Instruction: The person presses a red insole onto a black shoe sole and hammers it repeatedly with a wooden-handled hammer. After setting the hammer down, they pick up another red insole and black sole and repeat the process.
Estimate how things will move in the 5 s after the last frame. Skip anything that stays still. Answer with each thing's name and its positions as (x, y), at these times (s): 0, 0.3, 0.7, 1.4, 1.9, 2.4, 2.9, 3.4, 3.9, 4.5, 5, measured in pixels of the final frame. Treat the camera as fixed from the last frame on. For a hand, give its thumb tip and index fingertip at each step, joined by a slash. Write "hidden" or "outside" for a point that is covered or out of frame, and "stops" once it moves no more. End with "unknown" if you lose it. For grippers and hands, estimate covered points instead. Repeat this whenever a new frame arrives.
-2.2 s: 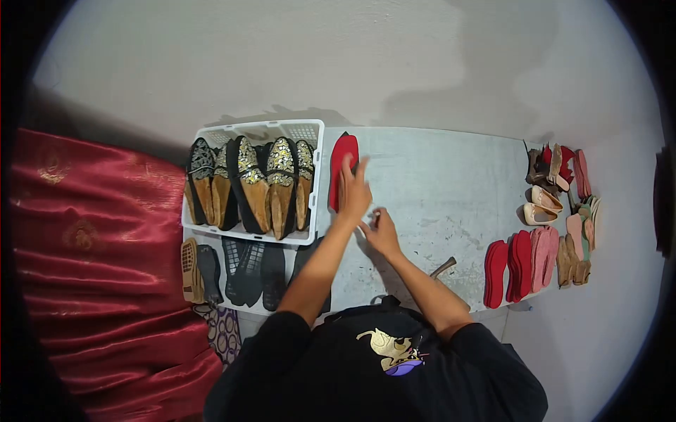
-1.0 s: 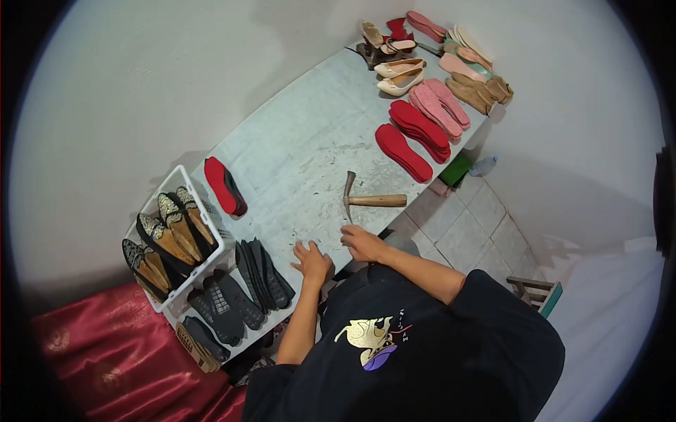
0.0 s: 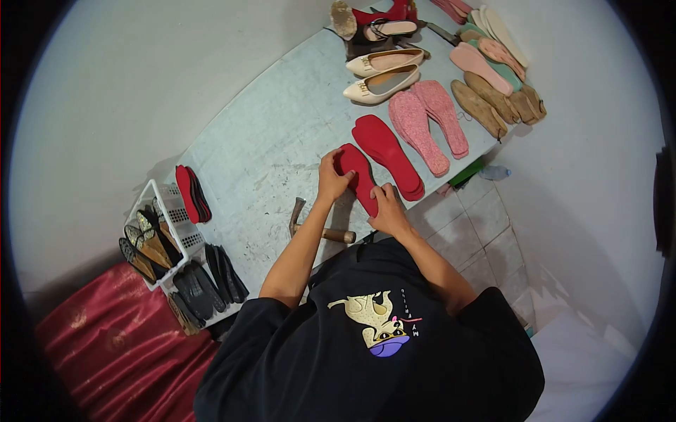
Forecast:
red insole: (359, 179) (321, 175) (244, 235) (243, 246) (223, 254) (219, 253) stops
black pointed shoe sole: (231, 274) (231, 274) (231, 274) (231, 274) (231, 274) (217, 270) (208, 270) (232, 246) (257, 242) (254, 239) (261, 241)
left hand: (353, 172)/(340, 150) (315, 167)/(314, 162) (245, 230)/(255, 220) (245, 261)/(244, 245) (207, 277)/(206, 274) (218, 283)/(210, 277) (210, 286)/(198, 275) (229, 257)/(222, 246) (255, 260)/(246, 248) (252, 256)/(241, 243) (258, 260)/(256, 250)
right hand: (373, 217)/(374, 196) (342, 213)/(336, 193) (275, 259)/(253, 253) (260, 269)/(258, 263) (227, 268)/(222, 261) (209, 267)/(206, 265) (206, 272)/(204, 271) (234, 261)/(228, 247) (260, 252)/(252, 239) (258, 256)/(249, 241) (256, 251)/(259, 238)

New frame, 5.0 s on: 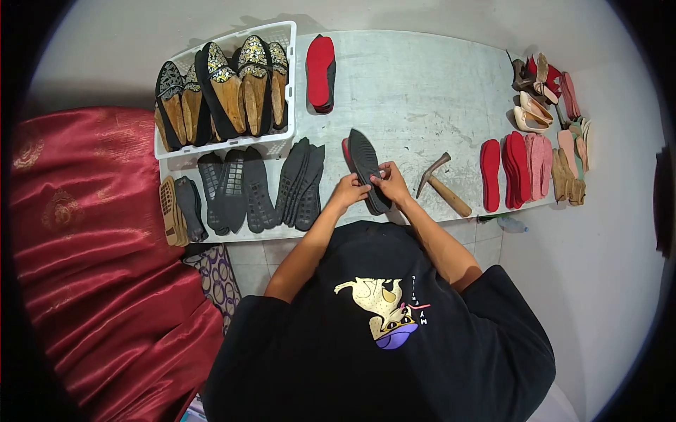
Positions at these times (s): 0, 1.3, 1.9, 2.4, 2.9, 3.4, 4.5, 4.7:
red insole: (349, 154) (485, 151) (443, 148) (379, 135) (391, 129) (422, 130) (513, 159) (517, 159)
black pointed shoe sole: (368, 171) (458, 157) (427, 164) (387, 158) (394, 154) (417, 154) (475, 190) (475, 189)
wooden-handled hammer: (441, 187) hidden (436, 182) (480, 184) (420, 227) (443, 229) (512, 195) (519, 198)
left hand: (370, 189)/(367, 178) (470, 155)/(471, 139) (433, 158)/(439, 147) (379, 140)/(405, 141) (392, 146)/(415, 156) (406, 135)/(441, 153) (459, 155)/(497, 171) (459, 160)/(498, 179)
right hand: (370, 178)/(379, 167) (472, 199)/(481, 150) (448, 197)/(448, 180) (464, 206)/(468, 208) (413, 240)/(422, 241) (442, 242)/(446, 238) (501, 211)/(497, 203) (508, 213)/(504, 210)

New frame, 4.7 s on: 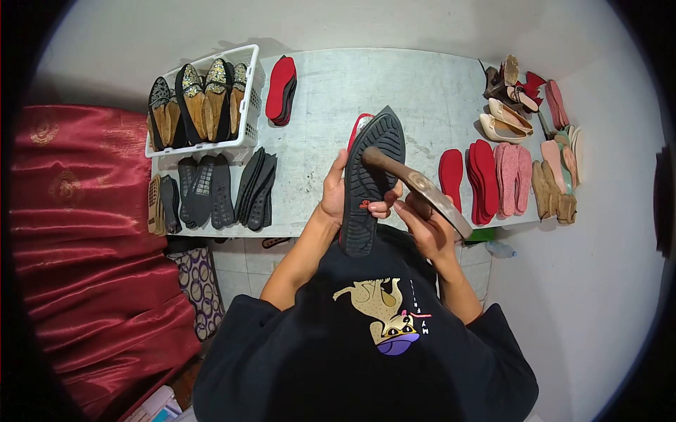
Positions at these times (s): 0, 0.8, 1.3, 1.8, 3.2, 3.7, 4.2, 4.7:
red insole: (357, 128) (292, 151) (279, 160) (323, 146) (391, 152) (396, 147) (376, 133) (332, 133)
black pointed shoe sole: (369, 181) (303, 202) (288, 211) (334, 204) (408, 203) (411, 201) (385, 187) (336, 192)
wooden-handled hammer: (418, 188) (372, 184) (347, 197) (405, 180) (452, 191) (448, 203) (411, 220) (397, 165)
left hand: (345, 150)/(396, 169) (285, 204)/(334, 200) (263, 180)/(322, 202) (301, 157)/(362, 203) (369, 164)/(438, 189) (373, 155)/(433, 175) (359, 140)/(412, 176) (313, 141)/(367, 185)
right hand: (398, 204)/(395, 201) (345, 205)/(346, 206) (320, 212)/(322, 219) (376, 198)/(376, 204) (433, 204)/(441, 197) (436, 210)/(447, 207) (407, 221)/(418, 218) (377, 192)/(374, 188)

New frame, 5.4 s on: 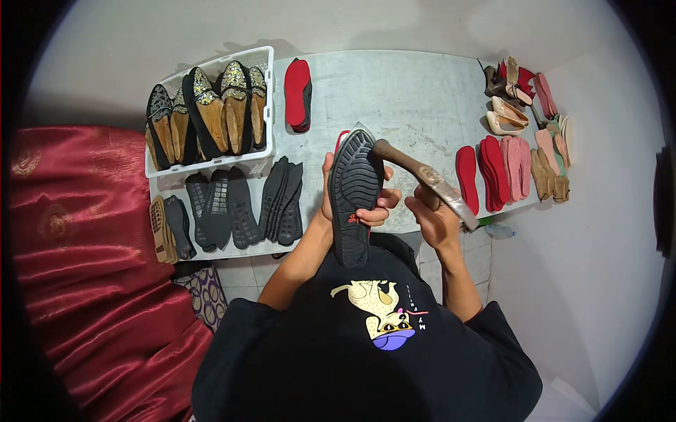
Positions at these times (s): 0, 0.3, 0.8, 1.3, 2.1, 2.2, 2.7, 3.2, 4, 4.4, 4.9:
red insole: (341, 140) (335, 139) (337, 143) (336, 144) (337, 152) (338, 151) (339, 155) (347, 154) (341, 151) (354, 148) (370, 149)
black pointed shoe sole: (354, 195) (350, 194) (352, 197) (354, 198) (352, 203) (353, 204) (354, 205) (359, 205) (358, 203) (368, 199) (380, 203)
wooden-handled hammer: (427, 180) (419, 185) (425, 209) (403, 241) (412, 259) (406, 264) (414, 272) (396, 280) (393, 263) (402, 253) (418, 215)
left hand: (324, 150)/(390, 177) (320, 150)/(388, 169) (323, 151)/(380, 177) (325, 154)/(379, 177) (328, 160)/(378, 180) (329, 160)/(378, 181) (330, 160)/(377, 184) (338, 158)/(385, 186) (329, 159)/(379, 188) (342, 157)/(392, 188) (353, 161)/(406, 194)
right hand: (403, 197)/(415, 201) (403, 209)/(411, 208) (405, 233)/(410, 232) (397, 255)/(404, 251) (406, 274)/(414, 271) (407, 275)/(415, 271) (412, 285)/(421, 282) (401, 283)/(412, 276) (397, 264)/(411, 263) (402, 256)/(413, 257) (404, 227)/(399, 218)

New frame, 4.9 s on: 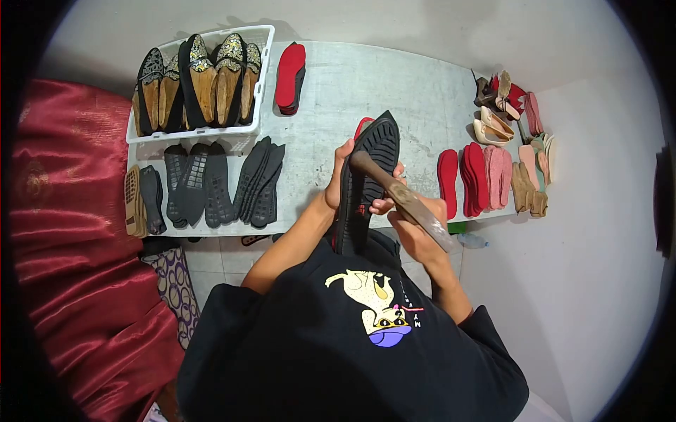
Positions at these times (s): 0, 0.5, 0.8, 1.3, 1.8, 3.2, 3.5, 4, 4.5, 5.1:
red insole: (362, 127) (408, 144) (408, 154) (409, 144) (413, 153) (409, 134) (409, 135) (414, 138) (416, 139) (394, 136)
black pointed shoe sole: (365, 183) (404, 199) (407, 206) (412, 194) (412, 200) (404, 184) (405, 185) (410, 186) (413, 189) (395, 185)
wooden-handled hammer: (404, 198) (465, 180) (446, 208) (429, 240) (433, 232) (446, 216) (430, 227) (430, 222) (462, 183) (414, 245)
left hand: (344, 136)/(393, 178) (384, 145)/(436, 193) (388, 159)/(433, 193) (390, 149)/(433, 187) (389, 156)/(432, 190) (391, 145)/(432, 173) (393, 150)/(426, 177) (399, 157)/(431, 179) (401, 154)/(437, 171) (381, 144)/(418, 170)
right hand: (388, 210)/(384, 200) (444, 199)/(440, 195) (442, 213)/(444, 213) (432, 242)/(443, 241) (435, 240)/(438, 236) (435, 229)/(443, 228) (428, 235)/(439, 237) (426, 230)/(433, 230) (446, 199)/(444, 189) (418, 252)/(429, 250)

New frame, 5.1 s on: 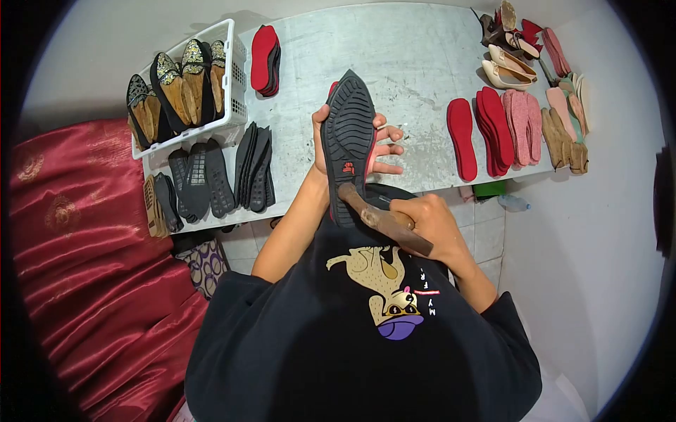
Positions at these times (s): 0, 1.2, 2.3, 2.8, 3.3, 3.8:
wooden-handled hammer: (383, 219) (391, 208) (406, 170) (387, 207) (384, 237) (405, 230)
left hand: (320, 104)/(375, 125) (306, 114)/(371, 127) (316, 109)/(391, 131) (312, 106)/(376, 128) (313, 107)/(374, 128) (313, 109)/(368, 128)
right hand: (391, 229)/(405, 225) (399, 216)/(407, 215) (403, 192)/(401, 176) (391, 221)/(405, 217) (389, 244)/(406, 238) (413, 234)/(426, 228)

